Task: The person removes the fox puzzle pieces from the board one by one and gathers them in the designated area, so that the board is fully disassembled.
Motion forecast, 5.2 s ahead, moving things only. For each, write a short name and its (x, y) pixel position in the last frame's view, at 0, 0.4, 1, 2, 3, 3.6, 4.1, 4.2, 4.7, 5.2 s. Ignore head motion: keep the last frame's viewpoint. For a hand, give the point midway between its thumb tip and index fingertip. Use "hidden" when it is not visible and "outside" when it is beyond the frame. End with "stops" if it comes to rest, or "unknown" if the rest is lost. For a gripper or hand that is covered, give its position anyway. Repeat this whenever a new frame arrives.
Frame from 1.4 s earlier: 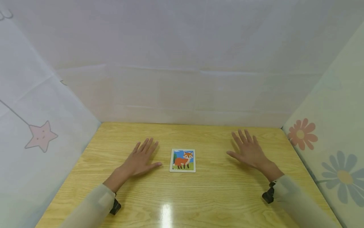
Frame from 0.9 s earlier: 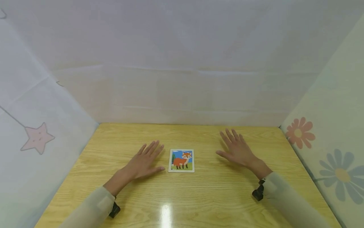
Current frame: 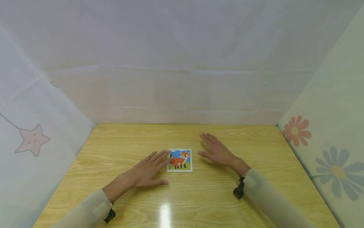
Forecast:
left hand: (165, 169) (168, 175) (172, 181) stops
right hand: (195, 143) (188, 146) (180, 147) (173, 150) (168, 152) stops

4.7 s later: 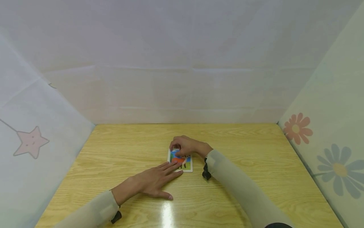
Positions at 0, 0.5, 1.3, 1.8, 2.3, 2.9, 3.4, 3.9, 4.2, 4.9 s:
puzzle piece with sky, cloud and treetop: (174, 153) (173, 153) (173, 153) (173, 153) (173, 153) (174, 152) (179, 151) (189, 150) (195, 150) (207, 151)
right hand: (168, 153) (168, 153) (168, 152) (168, 152) (168, 152) (168, 151) (174, 149) (183, 149) (189, 149) (202, 149)

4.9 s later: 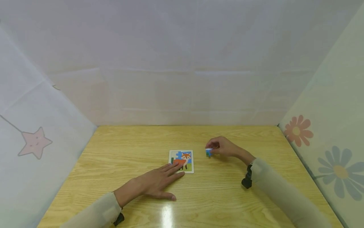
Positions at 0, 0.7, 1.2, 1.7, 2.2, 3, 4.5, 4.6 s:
puzzle piece with sky, cloud and treetop: (209, 153) (217, 155) (217, 156) (216, 156) (216, 157) (217, 159) hidden hidden
right hand: (203, 151) (211, 154) (211, 154) (210, 154) (210, 153) (194, 152) (176, 153) (176, 153)

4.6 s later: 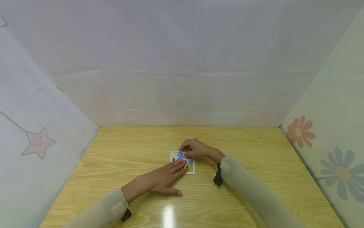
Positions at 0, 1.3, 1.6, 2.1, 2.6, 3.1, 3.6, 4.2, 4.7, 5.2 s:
puzzle piece with sky and fox ear: (182, 155) (182, 156) (182, 156) (182, 155) (181, 155) (182, 154) (184, 153) (194, 154) (204, 154) (212, 155)
right hand: (177, 154) (176, 156) (175, 156) (176, 155) (176, 154) (177, 154) (180, 151) (189, 152) (198, 153) (206, 154)

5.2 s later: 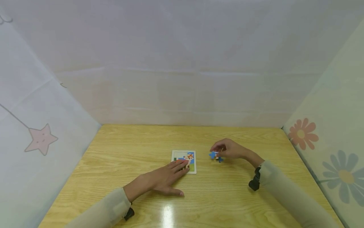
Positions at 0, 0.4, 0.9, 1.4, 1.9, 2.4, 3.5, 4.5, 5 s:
puzzle piece with sky and fox ear: (214, 155) (219, 155) (226, 156) (230, 158) stops
right hand: (208, 154) (214, 153) (220, 155) (224, 156) (225, 156) (225, 157) (215, 153) (194, 154) (189, 153)

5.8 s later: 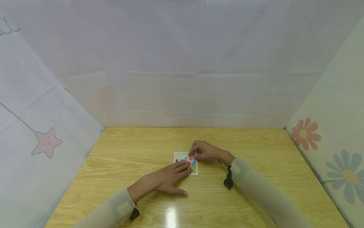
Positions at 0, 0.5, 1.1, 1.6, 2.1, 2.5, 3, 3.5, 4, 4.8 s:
puzzle piece with fox face: (193, 157) (193, 157) (193, 157) (192, 156) (192, 156) (192, 156) (194, 155) (200, 155) (208, 155) (222, 156)
right hand: (187, 157) (186, 158) (186, 158) (185, 157) (185, 156) (185, 156) (187, 155) (193, 155) (201, 154) (214, 155)

